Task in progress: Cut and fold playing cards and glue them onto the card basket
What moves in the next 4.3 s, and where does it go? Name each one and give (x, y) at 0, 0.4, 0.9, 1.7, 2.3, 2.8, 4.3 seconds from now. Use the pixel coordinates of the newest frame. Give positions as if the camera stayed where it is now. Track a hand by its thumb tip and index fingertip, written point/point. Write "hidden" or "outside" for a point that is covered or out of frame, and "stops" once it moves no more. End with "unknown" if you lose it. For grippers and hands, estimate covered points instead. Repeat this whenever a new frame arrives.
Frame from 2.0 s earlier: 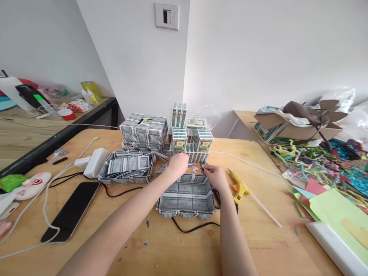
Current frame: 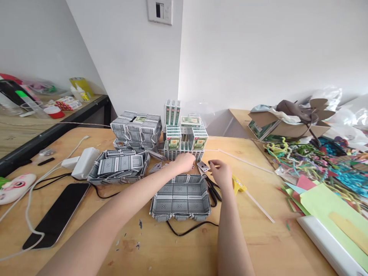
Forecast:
yellow hot glue gun: (237, 186) (237, 186) (240, 182) (243, 176) (239, 176) (222, 159) (192, 164)
spade playing card piece: (203, 166) (203, 166) (203, 166) (186, 161) (172, 156) (154, 153) (160, 156)
left hand: (192, 166)/(193, 166) (192, 161)/(195, 162) (156, 209)/(162, 207) (204, 166)/(206, 167) (170, 161)/(168, 163) (157, 156)/(160, 152) (154, 150)/(164, 146)
right hand: (211, 164)/(208, 163) (242, 176)/(244, 184) unknown

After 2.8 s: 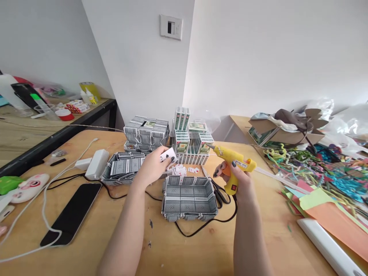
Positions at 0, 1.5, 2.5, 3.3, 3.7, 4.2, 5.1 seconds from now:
yellow hot glue gun: (235, 161) (205, 164) (230, 158) (229, 178) stops
spade playing card piece: (168, 155) (177, 157) (174, 158) (174, 158) (174, 158) (176, 162) (186, 168)
left hand: (171, 158)/(173, 154) (171, 152)/(178, 149) (169, 152)/(176, 148) (167, 154)/(173, 153) (169, 156)/(175, 155) (171, 157)/(178, 157) (182, 160)/(189, 159)
right hand: (230, 164)/(226, 165) (199, 168)/(201, 180) (227, 158)/(222, 160) (218, 172)/(218, 177) (200, 169)/(196, 168) (202, 168)/(201, 169) (198, 163)/(199, 164)

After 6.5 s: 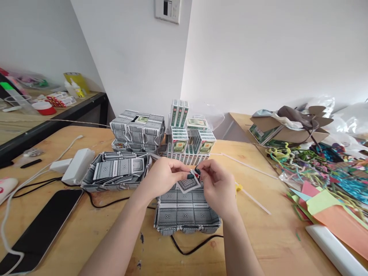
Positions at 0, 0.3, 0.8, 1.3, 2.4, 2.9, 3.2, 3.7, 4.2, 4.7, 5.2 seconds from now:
spade playing card piece: (188, 182) (188, 185) (191, 184) (195, 182) (196, 188) (198, 169) (192, 173) (192, 178) (201, 169) (202, 164) (195, 161)
small card corner with red diamond: (195, 172) (195, 174) (198, 168) (198, 168) hidden (197, 157) (191, 159) (190, 162) (201, 156) hidden hidden
left hand: (189, 175)/(191, 174) (191, 177)/(189, 179) (193, 171)/(191, 175) (198, 171)/(196, 176) (198, 176)/(192, 185) (191, 163)/(192, 162) (187, 160)/(185, 168) (187, 161)/(187, 165) (198, 181)/(198, 153) (192, 168)/(201, 162) (194, 167)/(193, 152)
right hand: (203, 173)/(198, 172) (202, 172)/(197, 172) (207, 166)/(203, 162) (203, 166)/(201, 170) (204, 167)/(203, 175) (200, 171)/(194, 169) (194, 171)/(192, 175) (194, 171)/(198, 182) (204, 164)/(207, 178) (210, 160)/(204, 172) (196, 169)/(195, 166)

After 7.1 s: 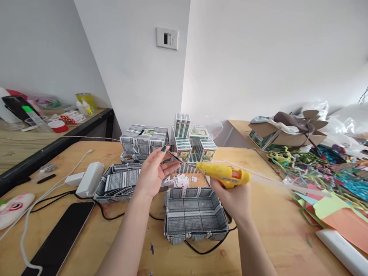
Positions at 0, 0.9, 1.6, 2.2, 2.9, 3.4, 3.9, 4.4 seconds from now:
yellow hot glue gun: (224, 173) (224, 176) (224, 177) (225, 175) (243, 179) (239, 209) (247, 194) (247, 194)
spade playing card piece: (174, 156) (180, 158) (182, 157) (182, 156) (174, 153) (176, 155) (178, 157) (180, 158)
right hand: (213, 178)/(215, 175) (213, 179)/(215, 174) (215, 180)/(218, 166) (217, 181)/(217, 165) (240, 183)/(237, 184) (226, 183)/(229, 188) (195, 179)/(194, 177) (195, 178)/(195, 179)

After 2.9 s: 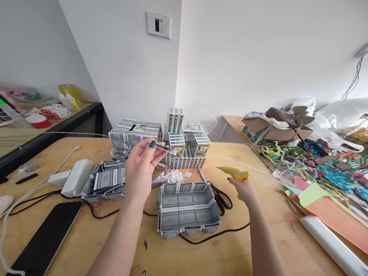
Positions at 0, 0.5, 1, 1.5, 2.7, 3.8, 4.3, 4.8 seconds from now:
yellow hot glue gun: (236, 174) (231, 203) (239, 188) stops
spade playing card piece: (166, 149) (168, 151) (171, 153) (172, 154) (179, 156) (183, 157) (182, 165) (188, 172)
small card corner with red diamond: hidden hidden hidden hidden (168, 151) (171, 152) (170, 159) hidden
left hand: (154, 145)/(155, 141) (159, 147)/(158, 142) (160, 147)/(161, 143) (162, 148)/(164, 144) (169, 153)/(171, 142) (172, 154)/(174, 144) (184, 165)/(180, 155) (190, 169)/(195, 163)
right hand: (232, 177)/(230, 179) (219, 178)/(222, 182) (189, 175)/(188, 173) (189, 173)/(189, 175) (202, 173)/(195, 171) (200, 165)/(203, 170) (200, 163)/(200, 169) (202, 166)/(203, 171)

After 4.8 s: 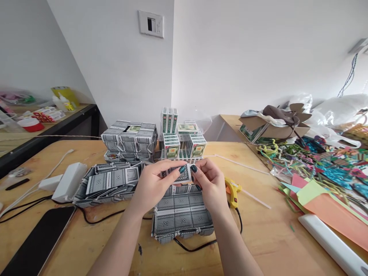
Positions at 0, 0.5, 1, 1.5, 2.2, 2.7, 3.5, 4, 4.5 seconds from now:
spade playing card piece: (180, 174) (178, 179) (175, 185) (182, 183) (188, 181) (184, 180) (192, 172) (192, 168) (196, 165)
small card corner with red diamond: hidden hidden hidden (178, 200) (186, 196) hidden hidden hidden hidden
left hand: (182, 171)/(187, 164) (180, 171)/(182, 170) (180, 174)/(179, 175) (179, 174)/(172, 186) (183, 173)/(175, 187) (180, 172)/(178, 180) (154, 159)/(154, 171) (169, 166)/(167, 177) (150, 169)/(156, 168)
right hand: (194, 167)/(195, 172) (189, 169)/(191, 176) (186, 170)/(186, 175) (187, 170)/(186, 173) (190, 168)/(189, 170) (189, 168)/(188, 170) (198, 174)/(189, 172) (195, 173)/(190, 166) (203, 164)/(203, 166)

